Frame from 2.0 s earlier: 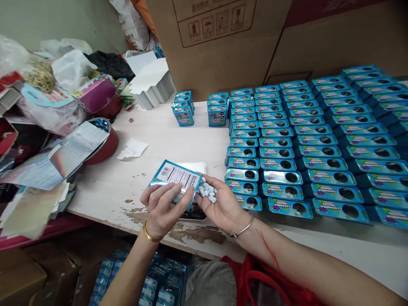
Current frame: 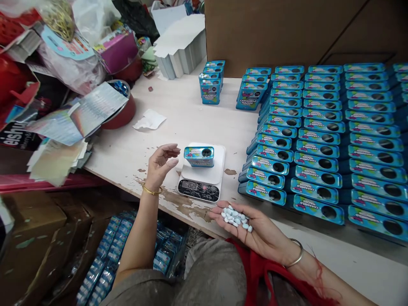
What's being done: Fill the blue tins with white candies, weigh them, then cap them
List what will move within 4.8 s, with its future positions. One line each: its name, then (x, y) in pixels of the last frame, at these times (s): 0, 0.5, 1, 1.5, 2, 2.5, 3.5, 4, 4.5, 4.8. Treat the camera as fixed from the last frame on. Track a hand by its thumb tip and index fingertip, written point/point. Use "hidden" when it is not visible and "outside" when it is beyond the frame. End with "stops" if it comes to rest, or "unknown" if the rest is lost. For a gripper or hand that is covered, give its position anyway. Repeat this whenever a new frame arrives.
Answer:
blue candy tin: (199, 156) (199, 156) (199, 156) (199, 156) (199, 156) (199, 156) (205, 133) (243, 95) (247, 102) (247, 102)
blue candy tin: (210, 93) (210, 93) (210, 93) (210, 93) (210, 93) (210, 93) (210, 93) (210, 93) (209, 85) (206, 151)
handful of white candies: (236, 218) (232, 203) (232, 197) (233, 205) (243, 222) (243, 223) (235, 223) (237, 218) (239, 214) (245, 224)
left hand: (178, 160)/(176, 146) (222, 206)/(232, 197) (217, 194)/(225, 188) (202, 151)/(207, 145) (161, 156)/(162, 152) (171, 159)/(172, 157) (206, 136)/(209, 124) (241, 90)/(243, 78) (209, 94)/(210, 95) (208, 151)/(205, 153)
right hand: (229, 206)/(219, 205) (228, 189)/(219, 182) (230, 184)/(220, 177) (228, 191)/(214, 188) (235, 209)/(226, 210) (235, 210)/(225, 211) (222, 206)/(215, 213) unknown

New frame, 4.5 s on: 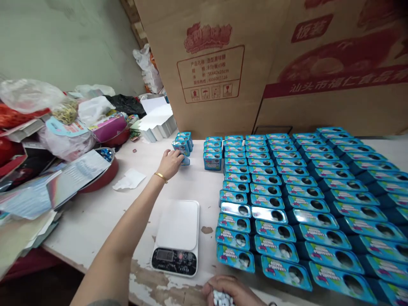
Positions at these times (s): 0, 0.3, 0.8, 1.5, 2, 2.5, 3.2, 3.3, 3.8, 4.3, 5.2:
blue candy tin: (182, 155) (179, 218) (175, 228) (175, 228) (176, 226) (165, 233) (160, 232) (165, 231) (176, 219) (179, 217) (179, 217)
handful of white candies: (222, 299) outside outside outside (196, 275) (190, 252) (188, 247) (189, 248) (197, 274) outside (226, 305)
left hand: (183, 162)/(184, 162) (180, 220)/(179, 221) (143, 234)/(142, 227) (159, 241)/(155, 221) (174, 236)/(172, 220) (167, 253)/(176, 248) (160, 246)/(172, 241) (161, 244)/(168, 236) (176, 229)/(171, 210) (142, 251)/(142, 245) outside/(224, 292)
right hand: (210, 283)/(201, 294) (210, 294)/(204, 305) outside (205, 294)/(197, 302) (190, 251)/(180, 256) (187, 233)/(184, 237) (185, 230)/(182, 234) (186, 230)/(184, 234) (193, 256)/(185, 257) (213, 289)/(207, 296) (217, 287)/(215, 286)

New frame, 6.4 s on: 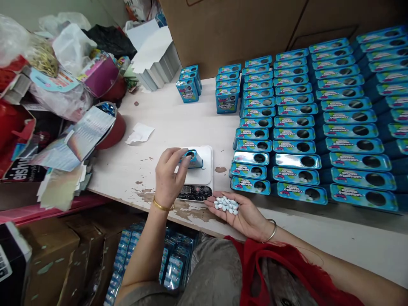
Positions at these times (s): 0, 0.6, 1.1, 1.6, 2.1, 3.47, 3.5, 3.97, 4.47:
handful of white candies: (226, 205) (240, 214) (238, 212) (229, 206) (233, 207) stops
left hand: (188, 159)/(189, 151) (236, 217)/(237, 206) (228, 212)/(231, 207) (204, 177)/(204, 178) (179, 166)/(179, 160) (204, 187)/(206, 176) (209, 193)/(212, 183) (203, 187)/(206, 184) (204, 175)/(206, 168)
right hand: (223, 195)/(214, 194) (232, 203)/(230, 201) (230, 202)/(224, 197) (226, 196)/(216, 192) (230, 198)/(219, 196) stops

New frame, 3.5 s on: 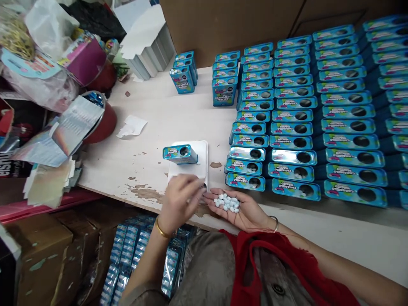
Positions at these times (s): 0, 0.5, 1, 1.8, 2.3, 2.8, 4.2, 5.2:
blue candy tin: (180, 155) (180, 155) (180, 155) (185, 133) (218, 96) (223, 103) stops
blue candy tin: (182, 82) (182, 82) (182, 82) (182, 82) (182, 82) (179, 73) (179, 161) (180, 165)
handful of white candies: (227, 202) (227, 204) (227, 204) (226, 206) hidden hidden (237, 227) (201, 181)
left hand: (204, 190)/(207, 180) (198, 184)/(200, 181) (199, 171)/(201, 164) (191, 137)/(188, 124) (221, 90)/(218, 76) (178, 83)/(180, 82) (230, 226)/(232, 220) (179, 175)/(186, 167)

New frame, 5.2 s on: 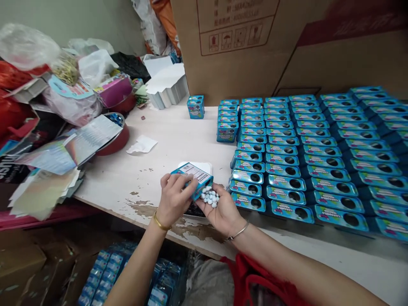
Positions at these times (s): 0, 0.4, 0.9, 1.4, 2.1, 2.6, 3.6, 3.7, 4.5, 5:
blue candy tin: (193, 179) (183, 179) (187, 175) (191, 176) stops
handful of white candies: (210, 196) (211, 192) (215, 196) (224, 227) (234, 234) (230, 229) (217, 212) (216, 211) (214, 199) (223, 225)
left hand: (191, 189)/(198, 181) (186, 192)/(197, 191) (190, 182)/(183, 172) (186, 188)/(181, 171) (225, 236)/(228, 234) (224, 235)/(227, 231) (207, 212)/(210, 208) (208, 211)/(211, 208) (193, 175)/(196, 172) (214, 221)/(219, 212)
right hand: (210, 184)/(206, 178) (208, 180)/(204, 175) (214, 185)/(207, 180) (219, 215)/(209, 212) (225, 221)/(220, 214) (223, 217)/(218, 211) (211, 198)/(205, 192) (211, 197)/(205, 192) (211, 187)/(205, 183) (217, 210)/(213, 206)

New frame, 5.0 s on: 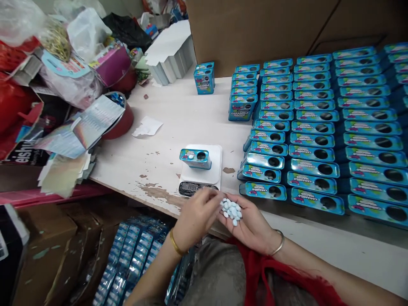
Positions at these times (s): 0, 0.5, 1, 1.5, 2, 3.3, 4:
handful of white candies: (231, 210) (235, 217) (227, 208) (233, 209) (244, 221) (250, 223) (251, 220)
left hand: (221, 207)/(227, 197) (224, 216)/(229, 210) (202, 163)/(199, 157) (197, 160)/(201, 155) (180, 215)/(183, 218) (179, 175)/(176, 163) (179, 174)/(176, 162)
right hand: (225, 195)/(221, 191) (229, 205)/(223, 199) (223, 193)/(210, 189) (228, 196)/(216, 193) (239, 208)/(227, 204) (242, 209)/(235, 206) (243, 210)/(235, 207)

